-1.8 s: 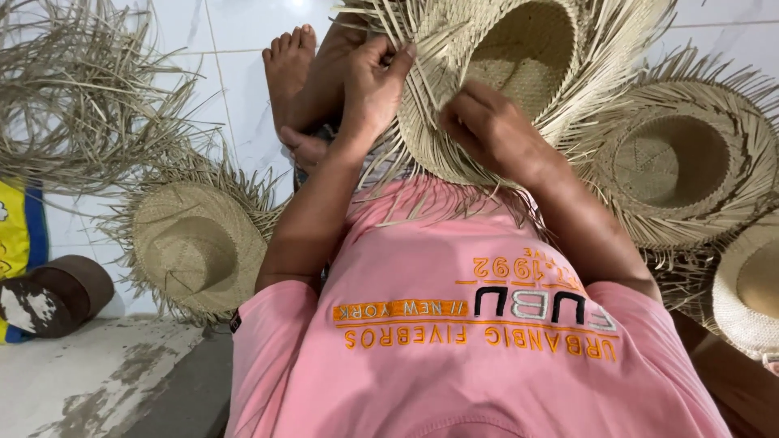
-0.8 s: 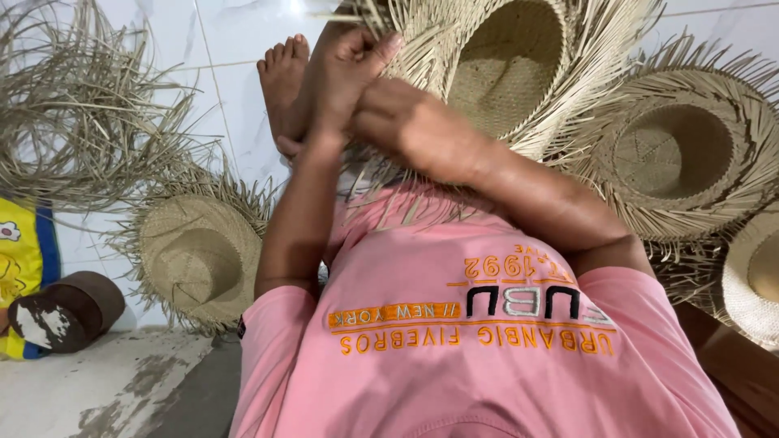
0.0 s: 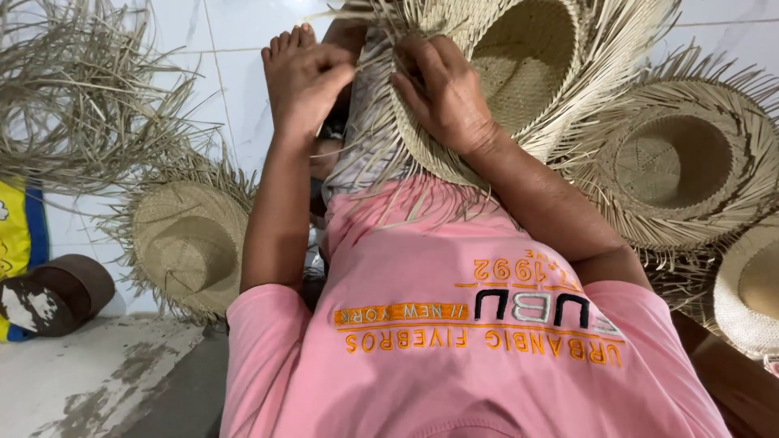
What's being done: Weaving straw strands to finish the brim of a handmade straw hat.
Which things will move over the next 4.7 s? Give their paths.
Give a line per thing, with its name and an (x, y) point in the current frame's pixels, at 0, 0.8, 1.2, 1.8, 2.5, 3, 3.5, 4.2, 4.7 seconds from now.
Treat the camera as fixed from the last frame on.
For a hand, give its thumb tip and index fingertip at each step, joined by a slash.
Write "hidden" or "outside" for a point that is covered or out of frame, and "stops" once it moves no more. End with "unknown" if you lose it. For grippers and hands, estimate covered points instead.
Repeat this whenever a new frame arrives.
left hand: (348, 70)/(344, 77) (393, 59)/(385, 55) (372, 69)/(356, 71) (305, 78)/(297, 64) (346, 80)/(345, 79) (283, 87)/(278, 62) (385, 62)/(381, 62) (340, 61)/(331, 53) (379, 63)/(374, 68)

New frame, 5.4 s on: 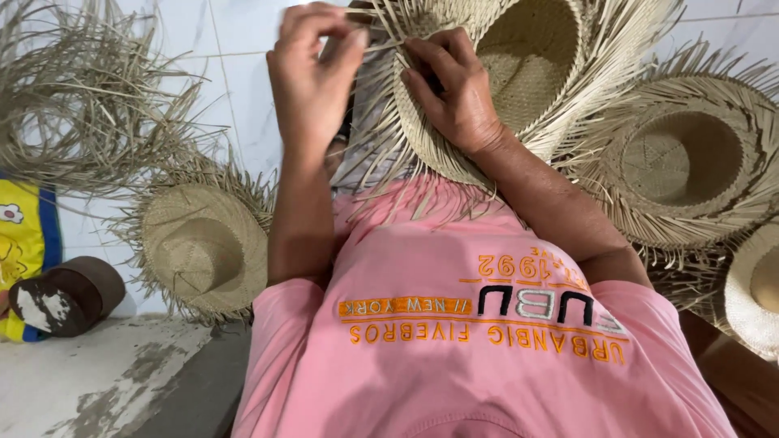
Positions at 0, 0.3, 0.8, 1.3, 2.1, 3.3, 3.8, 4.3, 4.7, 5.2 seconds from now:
left hand: (359, 39)/(345, 29) (391, 55)/(381, 62) (292, 117)/(288, 121) (391, 51)/(381, 54) (381, 39)/(373, 45) (392, 75)/(400, 64) (391, 74)/(397, 71) (397, 70)/(400, 78) (396, 71)/(400, 77) (395, 70)/(401, 61)
right hand: (407, 75)/(410, 43) (408, 73)/(411, 40) (407, 71)/(409, 40) (405, 73)/(410, 41) (408, 69)/(410, 43) (419, 78)/(427, 79) (420, 63)/(424, 59) (420, 57)/(424, 52) (466, 32)/(467, 32) (405, 57)/(405, 44)

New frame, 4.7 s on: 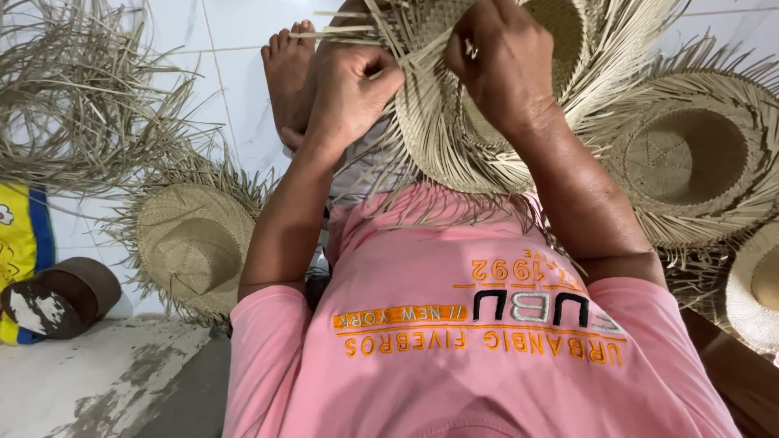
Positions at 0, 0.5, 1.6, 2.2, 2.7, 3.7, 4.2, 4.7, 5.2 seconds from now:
unfinished woven straw hat with fringed brim: (526, 67) (523, 72) (508, 70) (513, 68) (514, 69) (520, 69) (518, 68) (522, 70) (523, 78)
left hand: (397, 75)/(401, 81) (396, 73)/(402, 65) (391, 66)/(396, 57) (395, 59)/(399, 47) (400, 56)/(401, 64) (403, 55)/(404, 51) (408, 56)/(402, 66) (414, 67)/(414, 46) (404, 49)/(389, 69)
right hand: (468, 34)/(468, 34) (405, 61)/(405, 47) (419, 5)/(426, 8) (405, 63)/(405, 41) (414, 86)/(404, 71) (421, 72)/(423, 59) (432, 117)/(435, 111) (421, 71)/(420, 37) (385, 118)/(374, 103)

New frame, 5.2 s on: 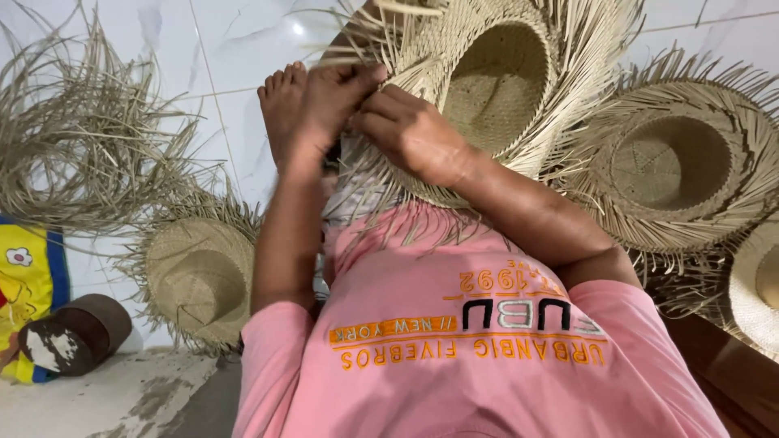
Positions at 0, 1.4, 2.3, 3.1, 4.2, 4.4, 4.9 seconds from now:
left hand: (382, 74)/(371, 92) (375, 83)/(370, 83) (366, 94)/(360, 87) (320, 99)/(307, 84) (317, 121)/(315, 114) (226, 161)/(221, 159) (377, 83)/(371, 87)
right hand: (368, 137)/(357, 124) (397, 88)/(386, 72) (383, 95)/(378, 70) (384, 99)/(381, 70) (389, 100)/(387, 67) stops

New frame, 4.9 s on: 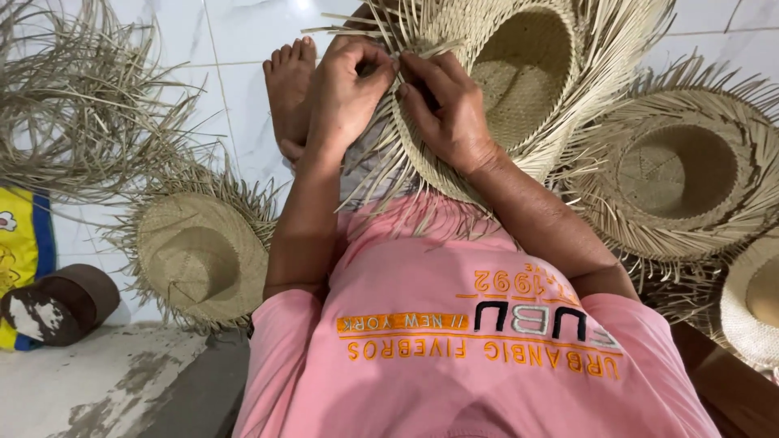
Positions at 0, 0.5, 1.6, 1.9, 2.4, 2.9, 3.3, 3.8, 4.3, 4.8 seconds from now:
unfinished woven straw hat with fringed brim: (514, 80) (518, 79) (521, 70) (514, 65) (511, 65) (501, 72) (505, 63) stops
left hand: (393, 71)/(386, 74) (307, 120)/(302, 129) (400, 89)/(403, 88) (398, 87)/(403, 90) (394, 89)/(400, 89) (393, 87)/(394, 88) (393, 80)/(394, 65) (399, 76)/(408, 75) (400, 73)/(404, 58) (401, 72)/(409, 73)
right hand: (406, 90)/(408, 53) (404, 86)/(407, 52) (422, 103)/(416, 98) (410, 102)/(425, 108) (425, 72)/(431, 76) (515, 20)/(512, 20) (402, 72)/(401, 49) (417, 70)/(413, 65) (414, 46)/(414, 34) (423, 77)/(416, 70)

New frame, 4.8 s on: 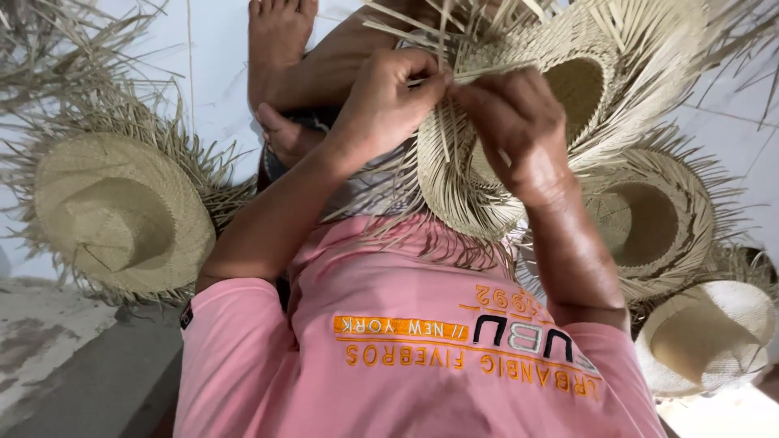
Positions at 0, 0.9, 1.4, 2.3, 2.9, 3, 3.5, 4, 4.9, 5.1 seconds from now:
unfinished woven straw hat with fringed brim: (548, 112) (553, 121) (558, 124) (553, 123) stops
left hand: (441, 87)/(448, 90) (449, 88)/(444, 96) (454, 95)/(447, 83) (427, 80)/(421, 76) (410, 96)/(412, 88) (405, 99)/(404, 95) (250, 112)/(240, 129) (427, 80)/(421, 73) (429, 83)/(415, 76) (429, 78)/(430, 77)
right hand: (462, 98)/(457, 89) (457, 124)/(471, 127) (470, 100)/(477, 81) (425, 118)/(443, 101) (430, 107)/(435, 103) (433, 103)/(437, 101) (433, 102)/(437, 102) (432, 104)/(437, 100) (429, 107)/(434, 102) (429, 113)/(434, 106)

